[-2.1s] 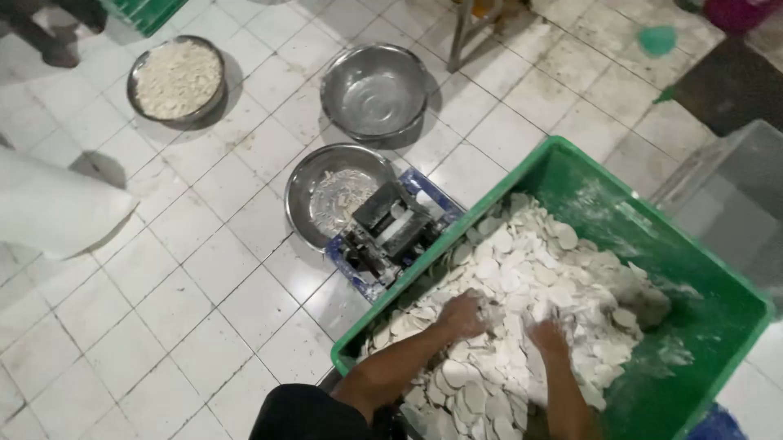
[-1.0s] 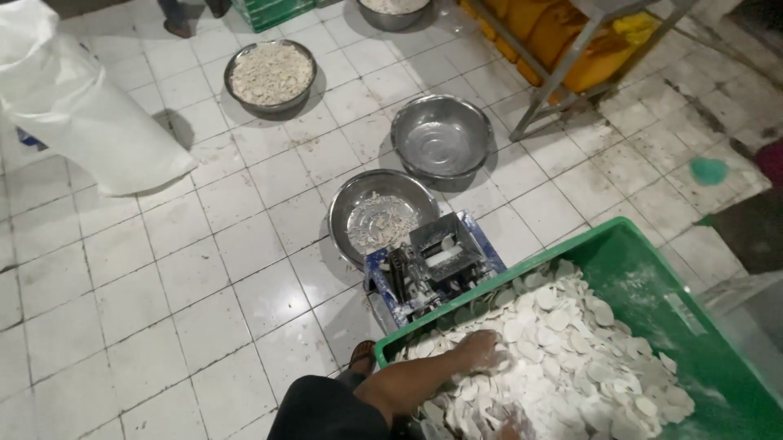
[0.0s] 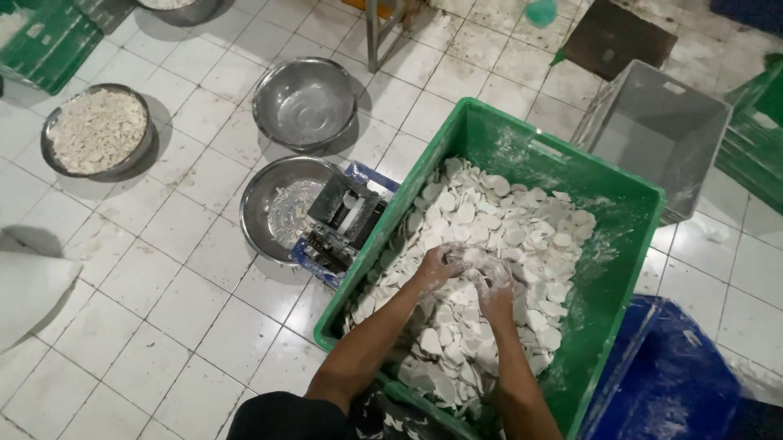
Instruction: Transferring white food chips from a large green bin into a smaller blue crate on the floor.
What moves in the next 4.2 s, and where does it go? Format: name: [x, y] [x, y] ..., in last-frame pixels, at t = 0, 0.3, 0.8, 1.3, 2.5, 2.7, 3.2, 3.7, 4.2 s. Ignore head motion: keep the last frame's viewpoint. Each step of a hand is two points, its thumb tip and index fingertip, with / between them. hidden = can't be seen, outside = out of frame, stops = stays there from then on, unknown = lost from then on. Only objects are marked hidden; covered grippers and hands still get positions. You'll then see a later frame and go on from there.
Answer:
pile of white chips: [483, 275] [479, 276] [478, 267] [491, 274] [484, 267] [496, 281] [487, 271] [475, 268] [460, 281]
left hand: [465, 261]/[461, 246] [465, 260]/[462, 256] [413, 291]/[412, 255] [413, 283]/[401, 269] [344, 200]/[342, 201] [346, 195]/[345, 201] [346, 194]/[337, 190] [411, 242]/[407, 226] [419, 258]/[399, 246]
right hand: [468, 267]/[475, 261] [480, 266]/[493, 263] [438, 318]/[449, 296] [429, 314]/[438, 309] [430, 307]/[448, 323] [456, 334]/[460, 314] [433, 303]/[457, 321] [434, 280]/[451, 263] [497, 294]/[516, 303]

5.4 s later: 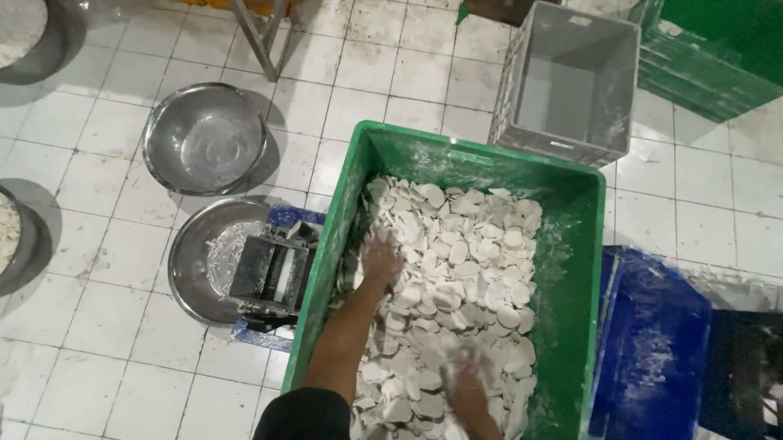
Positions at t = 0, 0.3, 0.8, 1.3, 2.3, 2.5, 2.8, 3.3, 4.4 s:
pile of white chips: [447, 306] [444, 301] [431, 286] [427, 295] [434, 317] [428, 317] [429, 325] [432, 312] [440, 310]
left hand: [401, 258]/[386, 235] [416, 294]/[406, 291] [388, 327]/[372, 296] [384, 329]/[371, 302] [376, 339]/[361, 327] [411, 367]/[393, 319] [377, 368]/[374, 354] [385, 344]/[371, 297] [360, 344]/[351, 337]
right hand: [440, 364]/[450, 348] [455, 276]/[471, 267] [395, 215]/[409, 211] [372, 237]/[379, 230] [481, 342]/[502, 294] [415, 332]/[431, 310] [441, 368]/[448, 362] [404, 371]/[419, 337] [444, 302]/[449, 290]

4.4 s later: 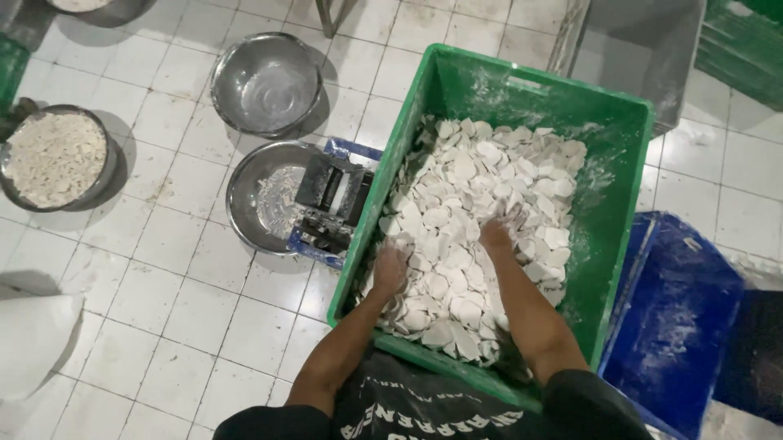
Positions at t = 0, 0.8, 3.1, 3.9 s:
pile of white chips: [477, 238] [478, 231] [465, 222] [439, 192]
left hand: [408, 248]/[400, 243] [414, 283]/[417, 259] [420, 271]/[422, 265] [419, 270]/[426, 260]
right hand: [481, 233]/[486, 225] [456, 249]/[475, 240] [488, 287]/[495, 283] [347, 177]/[364, 161]

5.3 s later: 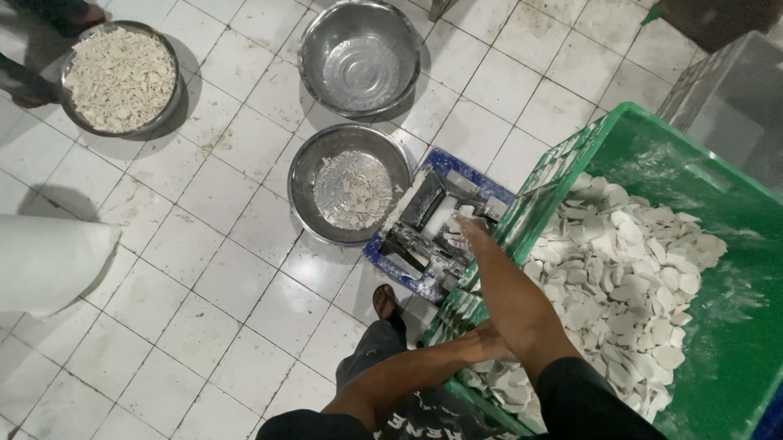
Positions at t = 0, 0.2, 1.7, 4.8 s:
handful of white chips: hidden hidden [599, 199] [469, 210]
left hand: [387, 349]/[407, 323] [409, 367]/[427, 342] [523, 338]/[525, 339] [508, 338]/[510, 332]
right hand: [457, 211]/[458, 218] [447, 215]/[451, 218] [563, 200]/[585, 196] [470, 201]/[471, 203]

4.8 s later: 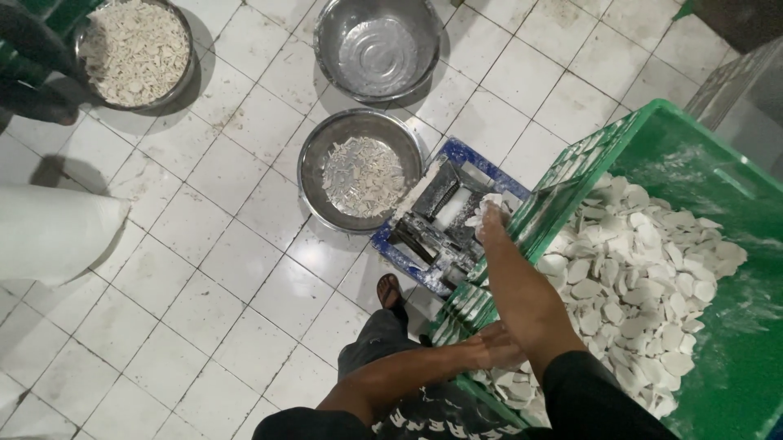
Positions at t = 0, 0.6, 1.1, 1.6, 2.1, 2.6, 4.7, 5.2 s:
pile of white chips: [624, 293] [624, 293] [624, 293] [624, 293] [613, 302] [610, 313] [600, 284] [600, 284]
handful of white chips: [487, 209] [476, 219] [474, 216] [501, 185] hidden hidden hidden hidden
left hand: [520, 343]/[523, 337] [521, 324]/[528, 327] [520, 333]/[528, 336] [518, 350]/[522, 347] [513, 332]/[517, 319] [500, 324]/[492, 318] [443, 212]/[434, 220] [445, 209]/[439, 215]
right hand: [489, 200]/[490, 202] [466, 214]/[480, 218] [470, 211]/[489, 215] [499, 188]/[501, 186] [532, 251]/[562, 254] [505, 329]/[518, 310] [466, 211]/[464, 220] [464, 218]/[464, 219]

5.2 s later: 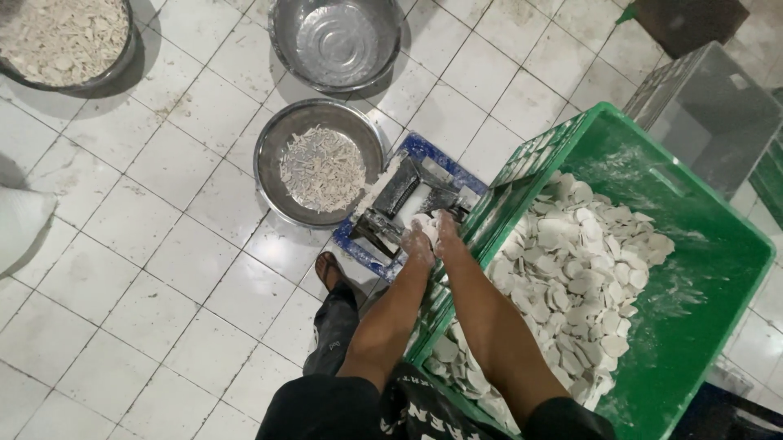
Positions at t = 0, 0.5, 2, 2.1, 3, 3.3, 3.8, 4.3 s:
pile of white chips: [563, 287] [563, 287] [563, 287] [563, 287] [541, 289] [552, 291] [551, 282] [549, 296]
handful of white chips: [425, 225] [433, 224] [429, 214] [412, 196] hidden hidden hidden hidden
left hand: [419, 214]/[411, 219] [421, 211]/[416, 215] [420, 217]/[423, 216] [421, 218]/[424, 217] [467, 272]/[461, 245] [467, 277]/[460, 243] [469, 274]/[463, 238] [471, 281]/[463, 242]
right hand: [435, 221]/[434, 222] [442, 209]/[438, 211] [444, 209]/[445, 207] [436, 197]/[448, 192] [456, 284]/[466, 268] [468, 276]/[486, 255] [489, 284]/[499, 276] [540, 270]/[530, 261]

